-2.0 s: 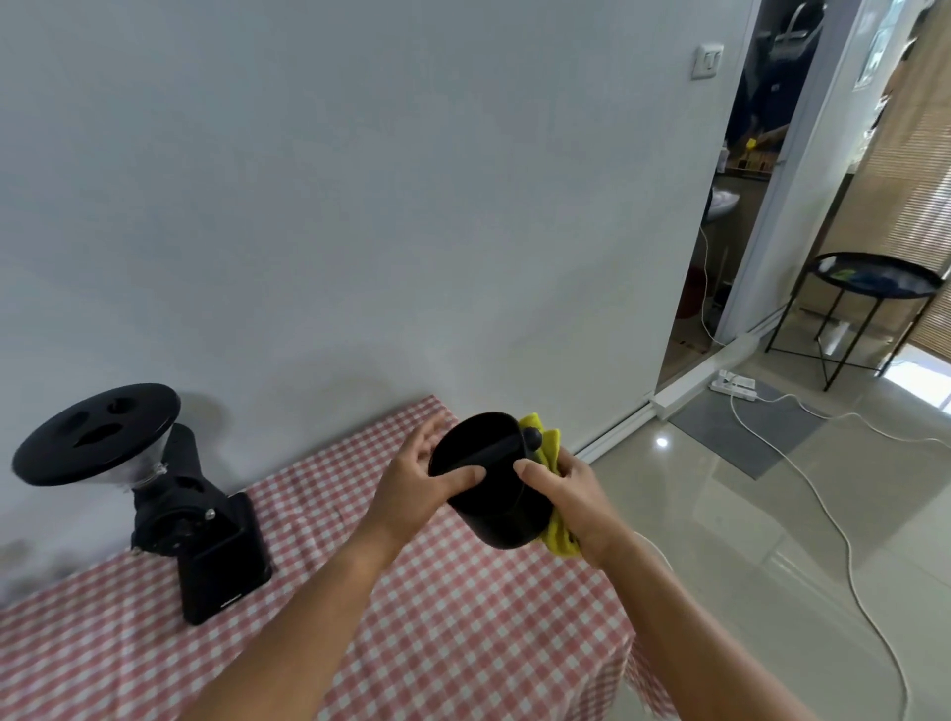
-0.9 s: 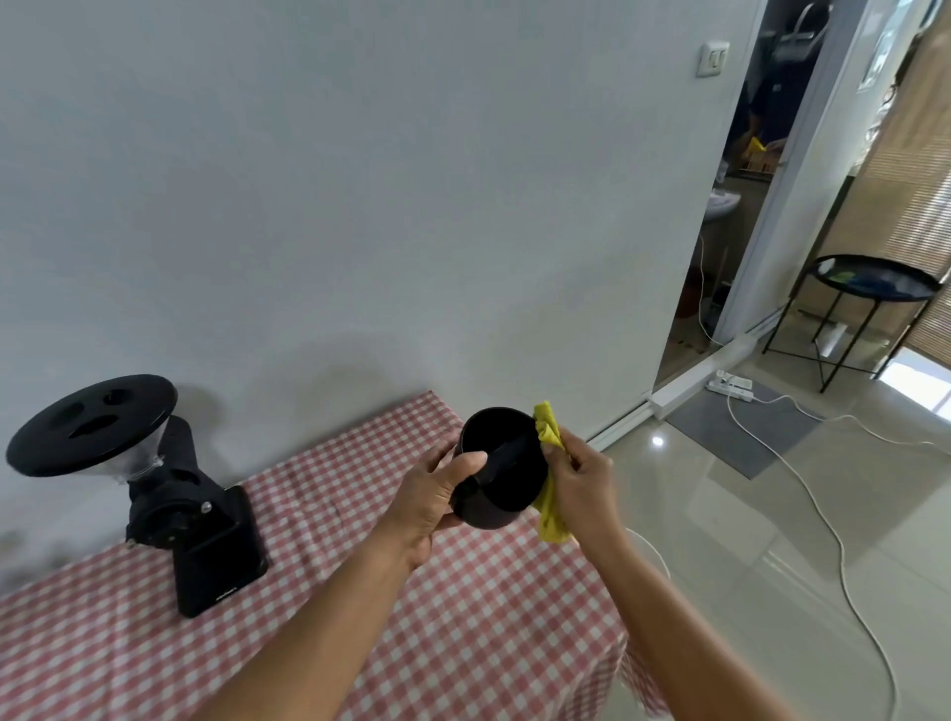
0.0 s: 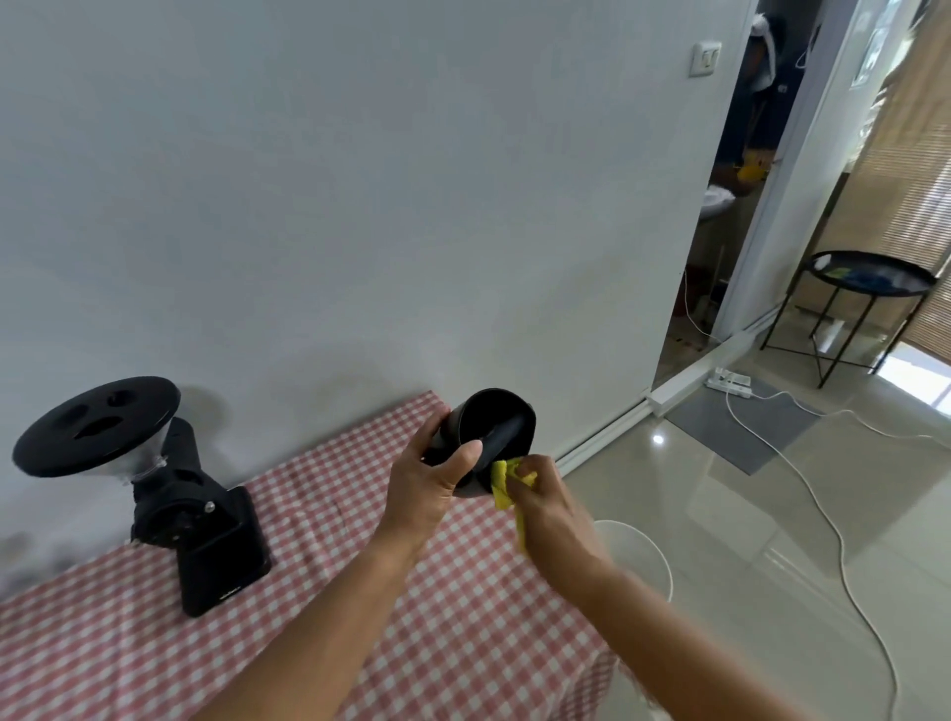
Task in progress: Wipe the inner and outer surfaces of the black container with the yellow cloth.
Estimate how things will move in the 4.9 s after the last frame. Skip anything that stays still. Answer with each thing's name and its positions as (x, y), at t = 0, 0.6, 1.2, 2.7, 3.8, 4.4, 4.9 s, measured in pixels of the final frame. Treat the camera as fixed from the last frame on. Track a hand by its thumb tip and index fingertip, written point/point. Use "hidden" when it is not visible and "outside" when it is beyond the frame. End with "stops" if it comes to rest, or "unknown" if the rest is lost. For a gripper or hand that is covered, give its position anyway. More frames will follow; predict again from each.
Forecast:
black container with crossbar: (486, 442) (479, 449) (480, 446) (484, 449) (484, 455) (479, 465) (479, 475)
yellow cloth: (508, 488) (506, 541) (476, 457) (537, 421) (548, 479) (524, 480) (499, 413)
left hand: (487, 444)/(467, 414) (470, 441)/(450, 418) (456, 437)/(468, 433) (456, 426)/(469, 428) (476, 455)/(472, 418) (473, 455)/(472, 428) (468, 438)/(475, 432)
right hand: (514, 509)/(499, 473) (513, 497)/(494, 482) (483, 476)/(464, 452) (548, 394)/(530, 380) (530, 425)/(519, 439) (514, 423)/(498, 433) (502, 425)/(485, 408)

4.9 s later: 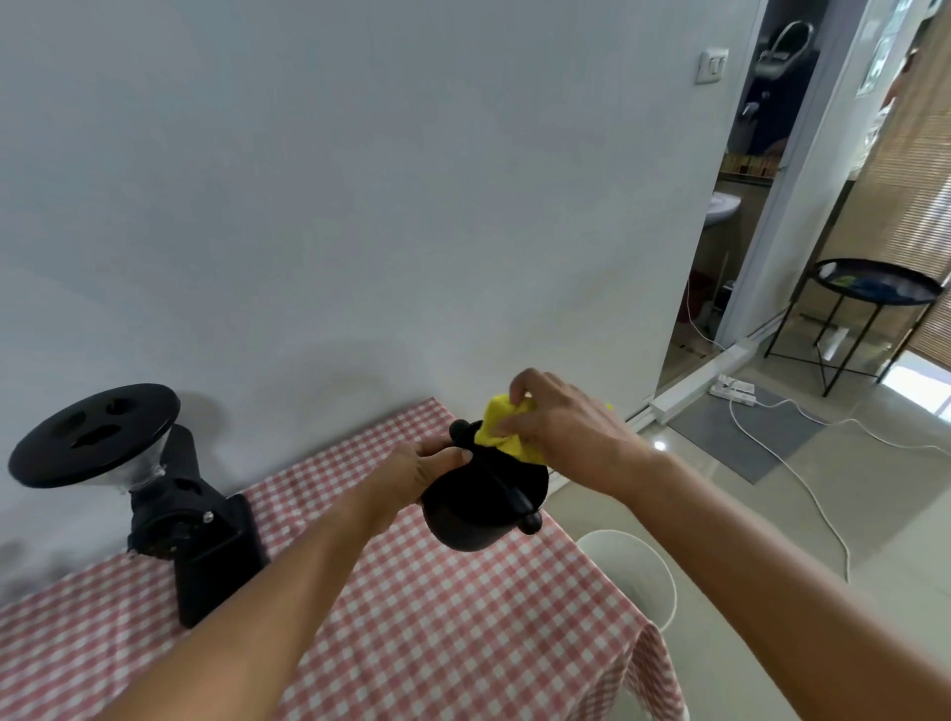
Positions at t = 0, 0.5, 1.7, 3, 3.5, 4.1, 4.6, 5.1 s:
black container with crossbar: (483, 489) (464, 484) (466, 462) (463, 447) (458, 446) (471, 444) (475, 481) (445, 456)
yellow cloth: (505, 427) (547, 528) (515, 438) (508, 464) (508, 442) (520, 475) (520, 473) (487, 482)
left hand: (472, 452)/(480, 445) (453, 456)/(462, 446) (451, 447)/(451, 423) (446, 428)/(434, 426) (435, 436)/(441, 434) (454, 440)/(439, 417) (459, 454)/(463, 469) (430, 442)/(439, 457)
right hand: (507, 439)/(490, 422) (531, 480)/(515, 480) (529, 453)/(498, 426) (519, 435)/(503, 424) (521, 511)/(497, 436) (511, 422)/(507, 407) (505, 440)/(505, 417) (501, 490)/(474, 450)

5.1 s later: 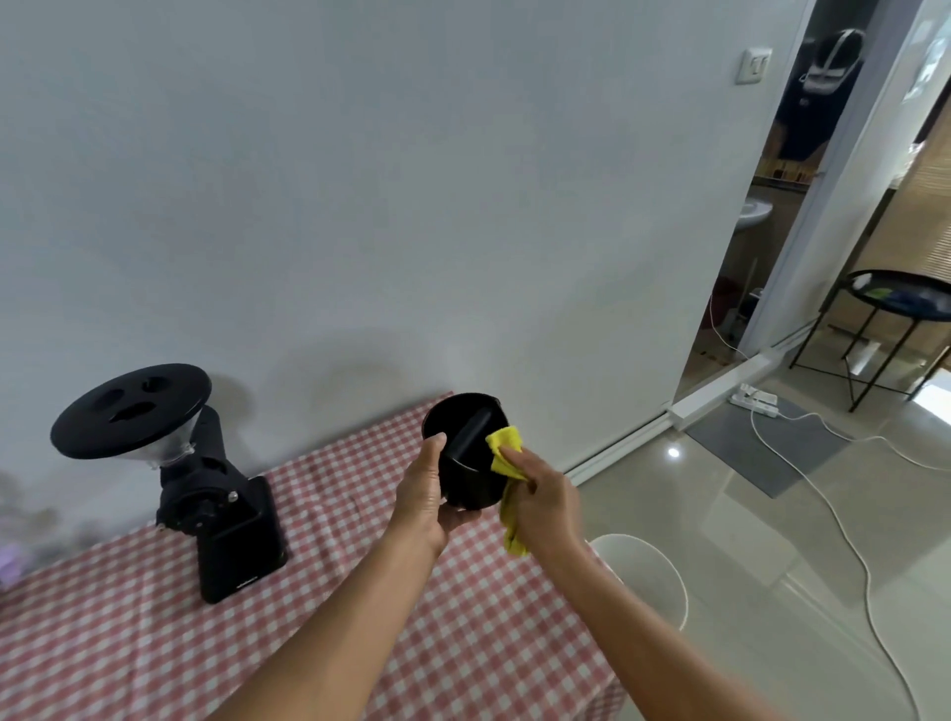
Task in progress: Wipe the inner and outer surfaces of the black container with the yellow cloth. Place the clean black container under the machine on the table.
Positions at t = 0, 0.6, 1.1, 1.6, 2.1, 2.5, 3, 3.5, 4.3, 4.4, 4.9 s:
black container with crossbar: (467, 450) (467, 493) (462, 525) (450, 550) (447, 558) (456, 557) (441, 564) (447, 572) (447, 583) (450, 581) (464, 580)
yellow cloth: (508, 479) (546, 516) (569, 545) (556, 617) (563, 624) (569, 624) (566, 638) (574, 637) (572, 634) (572, 627) (573, 624)
left hand: (453, 435)/(460, 450) (451, 481)/(458, 493) (444, 509)/(449, 521) (429, 537)/(433, 545) (428, 549)/(428, 556) (438, 546)/(436, 552) (420, 553)/(419, 558) (427, 559)/(426, 569) (427, 569)/(424, 578) (430, 567)/(426, 577) (443, 566)/(440, 575)
right hand: (522, 487)/(496, 446) (535, 489)/(541, 481) (562, 516)/(559, 508) (558, 577)/(562, 573) (580, 577)/(554, 560) (581, 558)/(577, 545) (526, 599)/(521, 574) (535, 601)/(539, 593) (525, 580)/(518, 558) (554, 598)/(538, 554) (577, 566)/(570, 563)

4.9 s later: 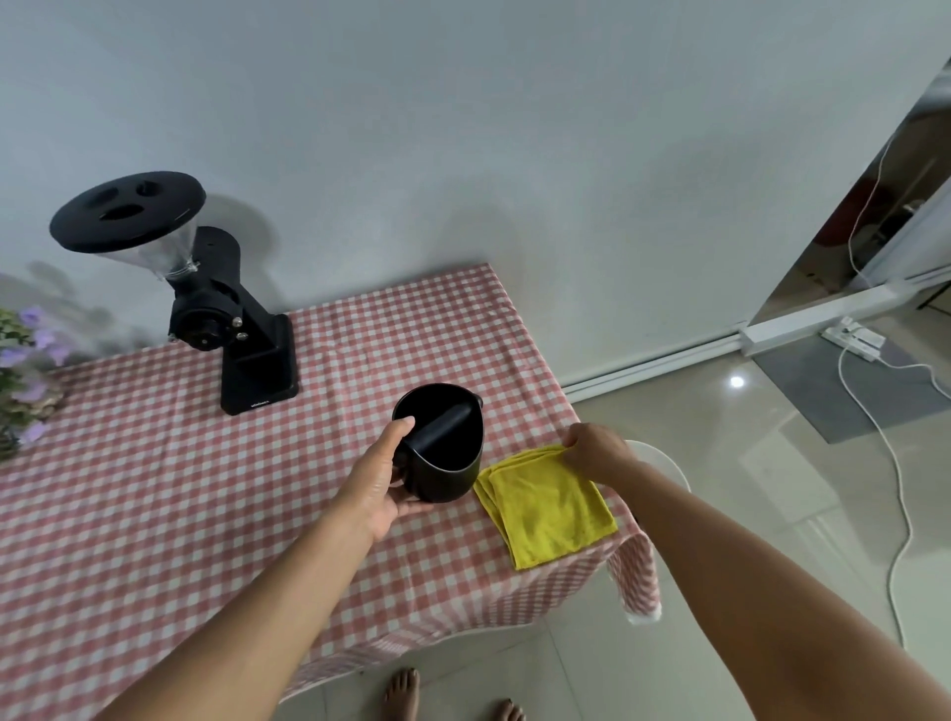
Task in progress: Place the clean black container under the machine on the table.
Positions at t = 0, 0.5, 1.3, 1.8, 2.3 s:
black container with crossbar: (438, 442) (422, 447) (331, 453) (244, 434) (229, 417)
left hand: (419, 424)/(417, 432) (401, 429)/(402, 440) (298, 420)/(311, 439) (199, 434)/(210, 436) (190, 418)/(199, 418)
right hand: (569, 457)/(563, 452) (554, 435)/(549, 417) (363, 418)/(366, 421) (273, 405)/(266, 413) (253, 392)/(254, 394)

